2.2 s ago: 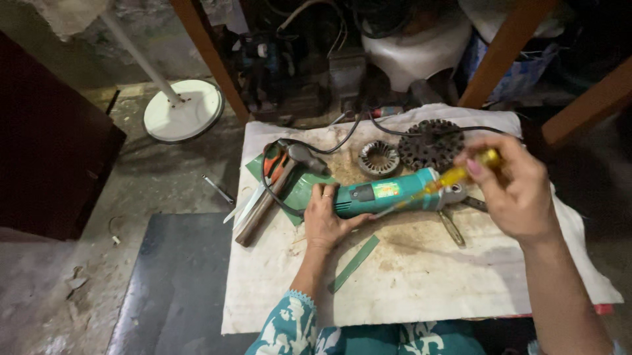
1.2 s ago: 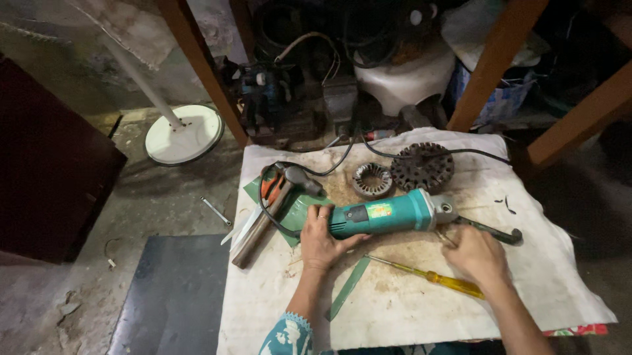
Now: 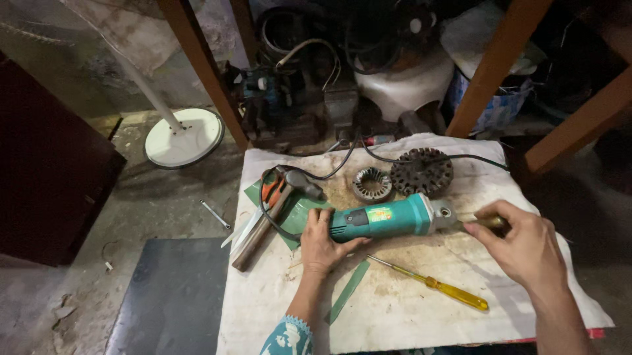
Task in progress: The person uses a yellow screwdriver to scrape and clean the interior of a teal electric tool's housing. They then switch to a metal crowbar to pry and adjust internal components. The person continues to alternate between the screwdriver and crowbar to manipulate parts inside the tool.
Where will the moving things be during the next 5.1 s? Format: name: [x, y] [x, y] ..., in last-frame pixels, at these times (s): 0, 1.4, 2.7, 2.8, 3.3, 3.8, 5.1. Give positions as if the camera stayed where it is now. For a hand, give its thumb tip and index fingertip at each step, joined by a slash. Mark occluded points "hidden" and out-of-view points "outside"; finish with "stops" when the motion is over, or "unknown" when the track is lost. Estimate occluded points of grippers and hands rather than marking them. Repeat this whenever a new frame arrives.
small olive-handled screwdriver: [484, 224] [353, 186] [356, 186] [356, 185] [343, 189] [345, 187] [349, 199]
teal angle grinder: [389, 218] [376, 222] [376, 223] [376, 223] [378, 226] [385, 228] [395, 216]
left hand: [365, 240]/[333, 209] [365, 240]/[331, 209] [366, 240]/[332, 210] [366, 240]/[332, 210] [365, 239]/[330, 210] [356, 218]/[350, 210] [369, 237]/[340, 209]
right hand: [470, 231]/[481, 222] [348, 191]/[350, 179] [348, 190]/[356, 177] [347, 189]/[356, 176] [341, 192]/[346, 182] [342, 194]/[347, 185] [336, 158]/[335, 180]

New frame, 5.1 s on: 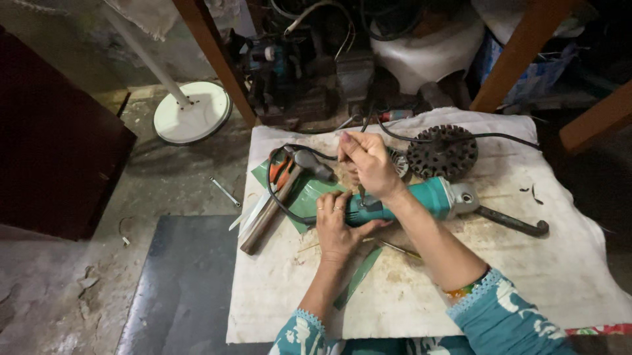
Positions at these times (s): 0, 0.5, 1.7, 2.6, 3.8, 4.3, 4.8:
small olive-handled screwdriver: [359, 187] hidden [516, 206] [497, 184] [492, 188] [490, 190] [488, 193]
teal angle grinder: [411, 201] [412, 202] [407, 204] [397, 210] [369, 218] [363, 211] [361, 210]
left hand: [381, 223]/[351, 193] [377, 221]/[350, 192] [391, 230]/[364, 189] [393, 232]/[389, 195] [378, 246]/[362, 201] [376, 242]/[364, 191] [410, 231]/[377, 186]
right hand: [346, 138]/[346, 163] [355, 134]/[350, 159] [522, 143]/[528, 151] [505, 186]/[513, 175] [486, 185]/[501, 181] [481, 189]/[508, 175] [478, 196]/[489, 186]

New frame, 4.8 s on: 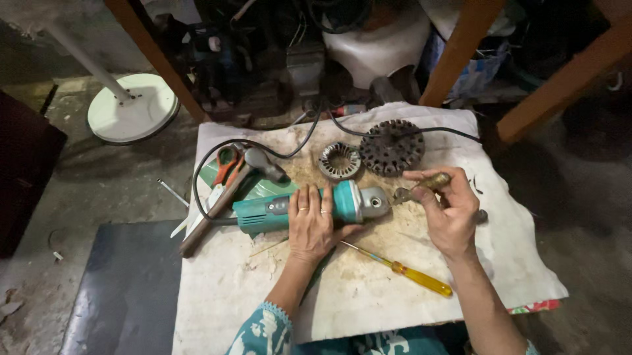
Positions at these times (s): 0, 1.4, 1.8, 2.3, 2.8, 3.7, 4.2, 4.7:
small olive-handled screwdriver: [427, 184] [404, 188] [403, 186] [397, 187] [396, 184] [401, 182] [400, 183] [397, 200]
right hand: [417, 188]/[428, 177] [393, 190]/[401, 179] [392, 189]/[399, 178] [387, 193]/[392, 181] [386, 187]/[391, 177] [390, 186]/[395, 175] [391, 188]/[394, 177] [393, 205]/[389, 196]

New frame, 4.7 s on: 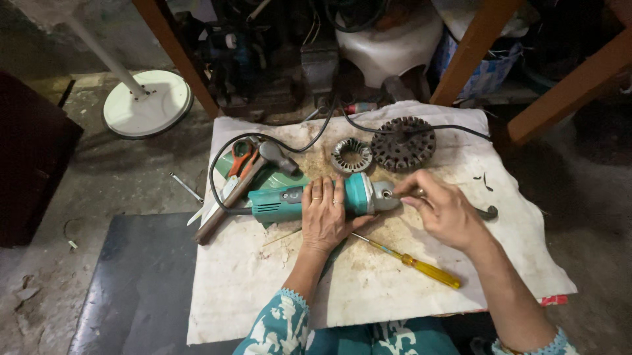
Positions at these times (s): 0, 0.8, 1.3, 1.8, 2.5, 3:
small olive-handled screwdriver: [412, 193] [415, 180] [418, 184] [420, 184] [416, 181] [416, 180]
right hand: [407, 198]/[404, 189] [409, 183]/[411, 174] [406, 186]/[416, 178] [409, 186]/[419, 177] [403, 182]/[415, 173] [402, 180]/[414, 172]

